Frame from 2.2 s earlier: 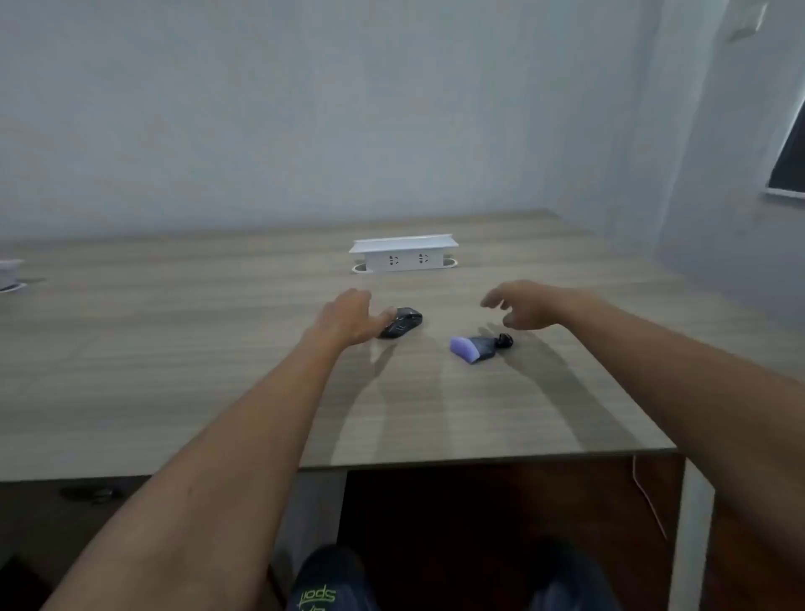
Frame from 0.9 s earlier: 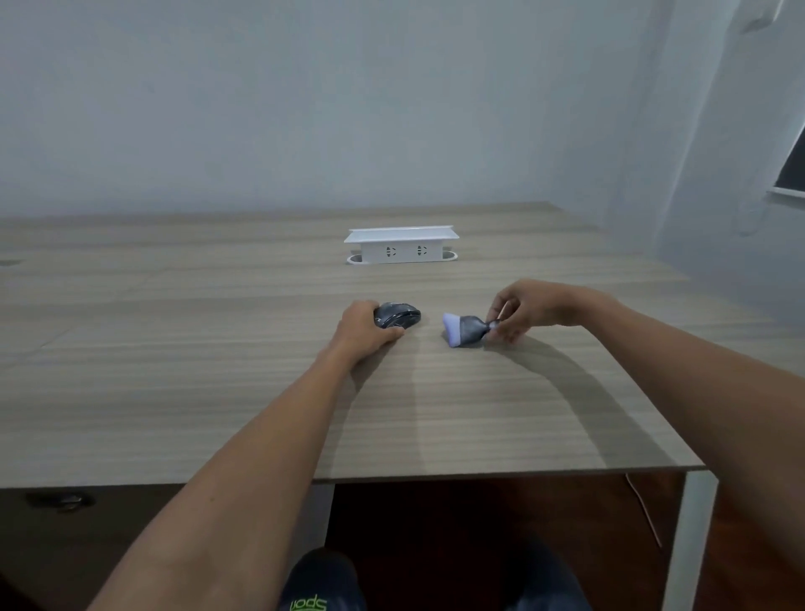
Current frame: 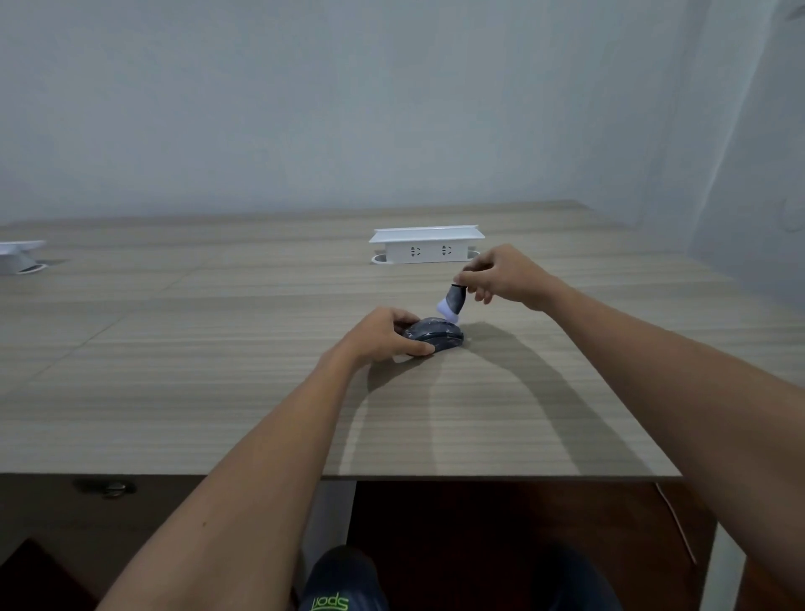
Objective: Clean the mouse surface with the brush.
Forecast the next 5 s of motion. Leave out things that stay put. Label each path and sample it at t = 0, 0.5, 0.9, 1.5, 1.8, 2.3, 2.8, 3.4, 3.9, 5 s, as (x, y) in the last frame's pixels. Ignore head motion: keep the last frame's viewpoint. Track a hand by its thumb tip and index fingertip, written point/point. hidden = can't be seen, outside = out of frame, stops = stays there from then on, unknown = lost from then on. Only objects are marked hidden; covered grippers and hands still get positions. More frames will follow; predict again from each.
gray brush with lavender bristles: (455, 296) (464, 306) (467, 309) (469, 311) (442, 303) (445, 303) (456, 304) (468, 309) (468, 309) (455, 303)
right hand: (458, 280)/(464, 288) (463, 284)/(477, 298) (461, 287)/(473, 299) (460, 291)/(470, 298) (441, 281)/(458, 294) (447, 280)/(454, 295) (458, 283)/(465, 297) (464, 290)/(473, 303) (466, 289)/(473, 304) (452, 282)/(460, 295)

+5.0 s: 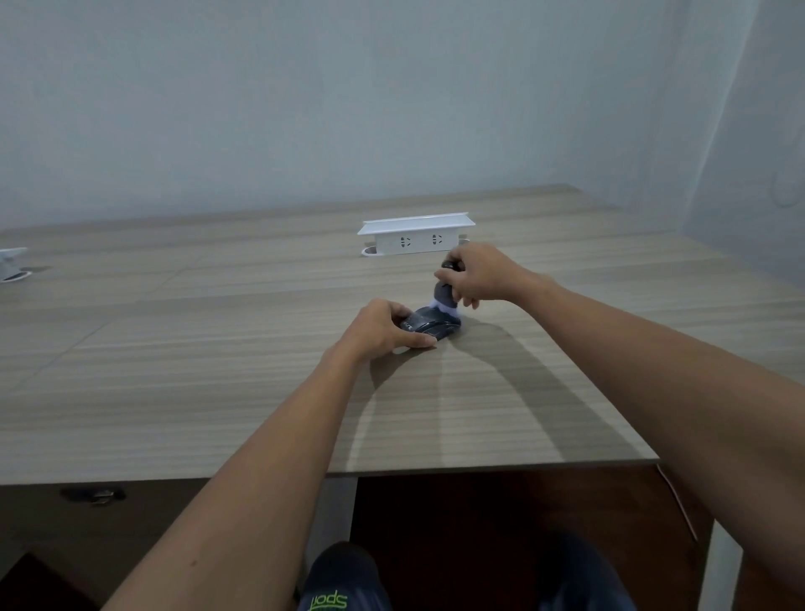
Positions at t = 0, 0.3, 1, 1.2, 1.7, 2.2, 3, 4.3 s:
gray brush with lavender bristles: (445, 291) (453, 293) (426, 287) (448, 290) (451, 290) (447, 291) (462, 294) (445, 292)
right hand: (441, 270)/(450, 283) (448, 271)/(458, 284) (423, 269)/(432, 276) (439, 274)/(450, 281) (451, 274)/(455, 280) (442, 275)/(451, 279) (456, 278)/(461, 283) (449, 270)/(454, 284)

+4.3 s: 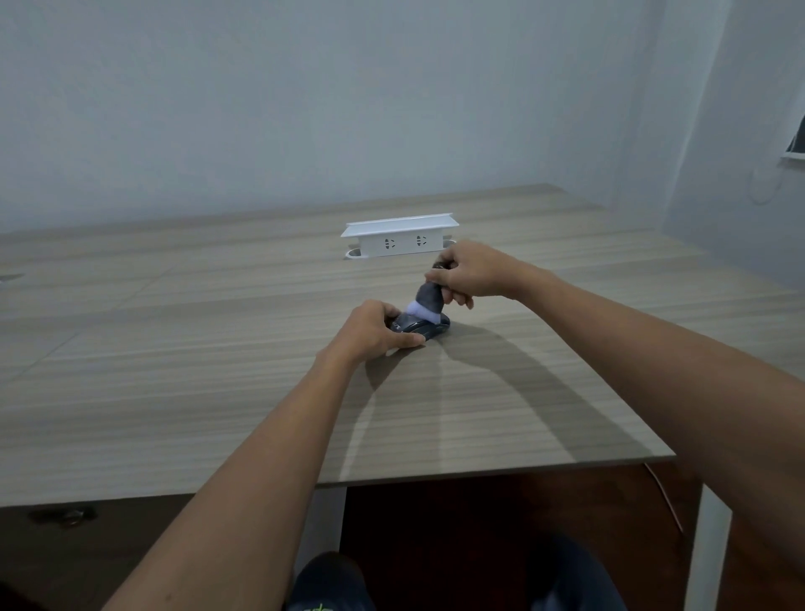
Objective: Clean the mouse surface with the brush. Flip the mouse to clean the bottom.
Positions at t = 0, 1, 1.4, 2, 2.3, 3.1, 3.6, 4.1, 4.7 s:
gray brush with lavender bristles: (429, 295) (442, 299) (452, 299) (447, 308) (444, 308) (448, 304) (446, 304) (438, 302) (429, 311)
left hand: (424, 340)/(409, 331) (427, 339)/(408, 333) (422, 326)/(412, 332) (411, 321)/(406, 323) stops
right hand: (432, 272)/(438, 286) (445, 276)/(452, 291) (458, 279)/(461, 293) (462, 300)/(459, 318) (453, 303)/(455, 323) (456, 321)/(454, 316) (447, 319)/(446, 315) (445, 309)/(446, 312) (447, 305)/(451, 317)

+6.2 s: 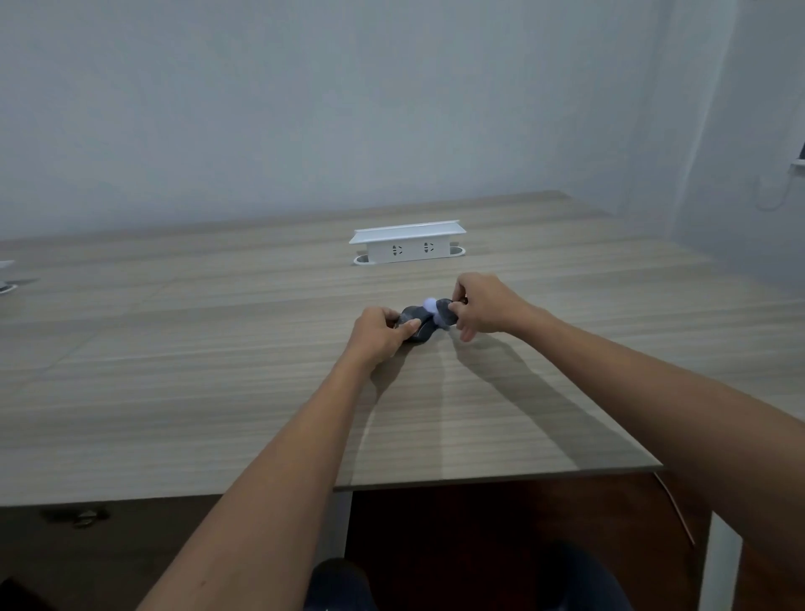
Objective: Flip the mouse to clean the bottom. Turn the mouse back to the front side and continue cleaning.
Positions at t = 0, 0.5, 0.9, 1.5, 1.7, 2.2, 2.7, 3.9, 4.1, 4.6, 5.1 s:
black computer mouse: (416, 324) (414, 328) (415, 323) (416, 321) (416, 323) (416, 322) (416, 326) (430, 336) stops
gray brush with lavender bristles: (445, 312) (440, 310) (432, 321) (444, 310) (432, 316) (444, 307) (445, 294) (451, 297) (446, 295) (458, 306) (455, 306)
left hand: (417, 322)/(410, 328) (409, 312)/(406, 330) (407, 327)/(404, 327) (406, 327)/(403, 323) (407, 326)/(402, 321) (412, 329)/(406, 324) (388, 328)/(388, 321) (415, 350)/(402, 324) (421, 350)/(414, 319) (429, 354)/(418, 334) (433, 355)/(414, 336)
right hand: (462, 303)/(466, 317) (456, 299)/(457, 304) (442, 311)/(446, 315) (457, 298)/(457, 304) (443, 303)/(445, 308) (462, 296)/(460, 306) (454, 282)/(455, 288) (457, 282)/(463, 293) (449, 282)/(455, 291) (455, 294)/(468, 305) (452, 292)/(464, 303)

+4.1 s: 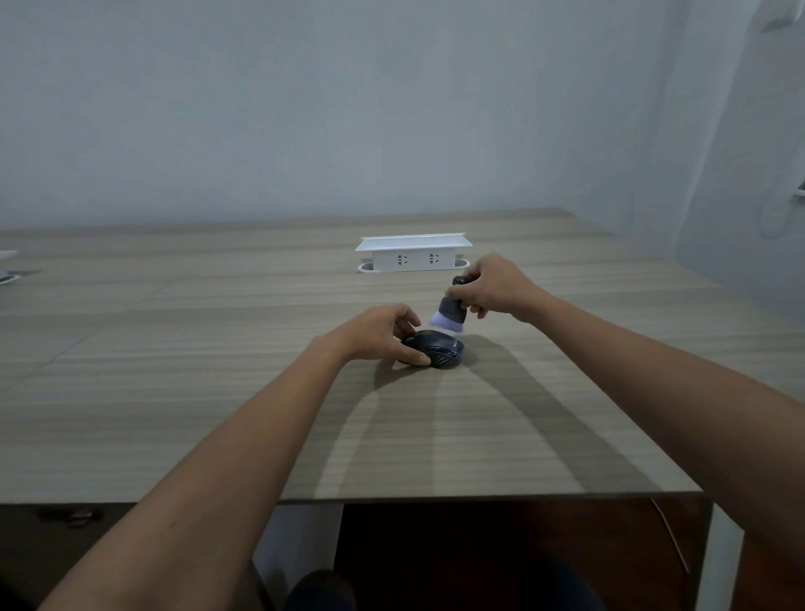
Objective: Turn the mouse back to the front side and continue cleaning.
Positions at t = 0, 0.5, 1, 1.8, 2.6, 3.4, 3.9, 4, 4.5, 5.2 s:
gray brush with lavender bristles: (453, 309) (463, 320) (461, 320) (468, 324) (476, 329) (456, 327) (468, 334) (461, 338) stops
left hand: (425, 362)/(418, 330) (434, 367)/(423, 346) (438, 368)/(418, 348) (444, 365)/(417, 350) (447, 365)/(418, 357) (444, 359)/(410, 360) (434, 342)/(431, 326) (432, 342)/(432, 327) (431, 339)/(430, 324) (425, 336)/(427, 323)
right hand: (456, 296)/(462, 305) (461, 308)/(474, 320) (459, 306)/(470, 317) (470, 309)/(480, 321) (478, 318)/(486, 326) (465, 313)/(471, 329) (477, 332)/(483, 346) (467, 338)/(474, 351) (469, 347)/(473, 360) (473, 339)/(469, 363)

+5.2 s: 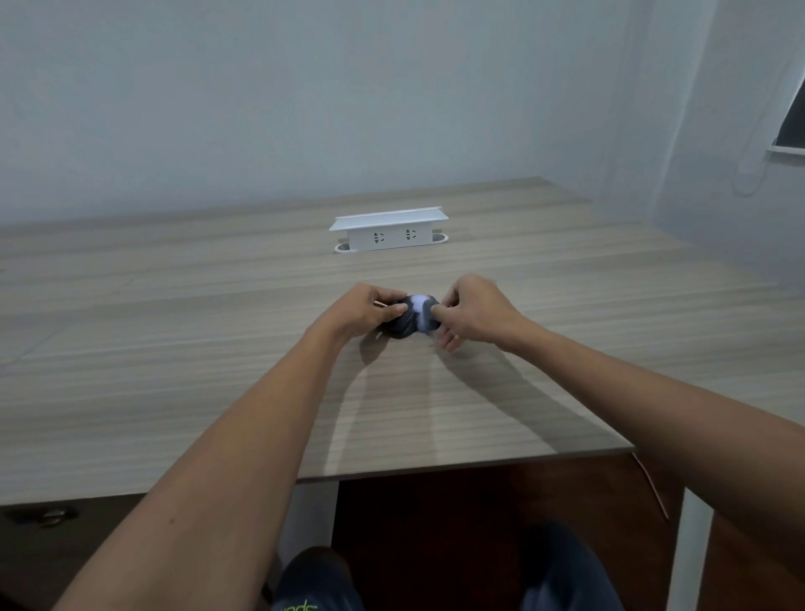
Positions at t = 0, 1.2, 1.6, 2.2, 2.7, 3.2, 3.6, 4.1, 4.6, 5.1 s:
gray brush with lavender bristles: (430, 314) (424, 316) (439, 301) (436, 293) (440, 293) (438, 305) (435, 303) (437, 315) (439, 313) (452, 301)
left hand: (401, 311)/(403, 299) (398, 310)/(401, 300) (399, 311)/(403, 299) (400, 309)/(403, 298) (400, 309)/(402, 299) (402, 311)/(402, 305) (402, 306)/(397, 302) (404, 308)/(400, 301) (401, 307)/(403, 307) (385, 340)/(411, 298)
right hand: (447, 311)/(444, 335) (432, 303)/(438, 314) (440, 291)/(449, 299) (439, 285)/(447, 291) (442, 286)/(451, 296) (447, 292)/(453, 311) (444, 292)/(449, 306) (447, 305)/(450, 322) (452, 303)/(452, 317) (462, 290)/(465, 302)

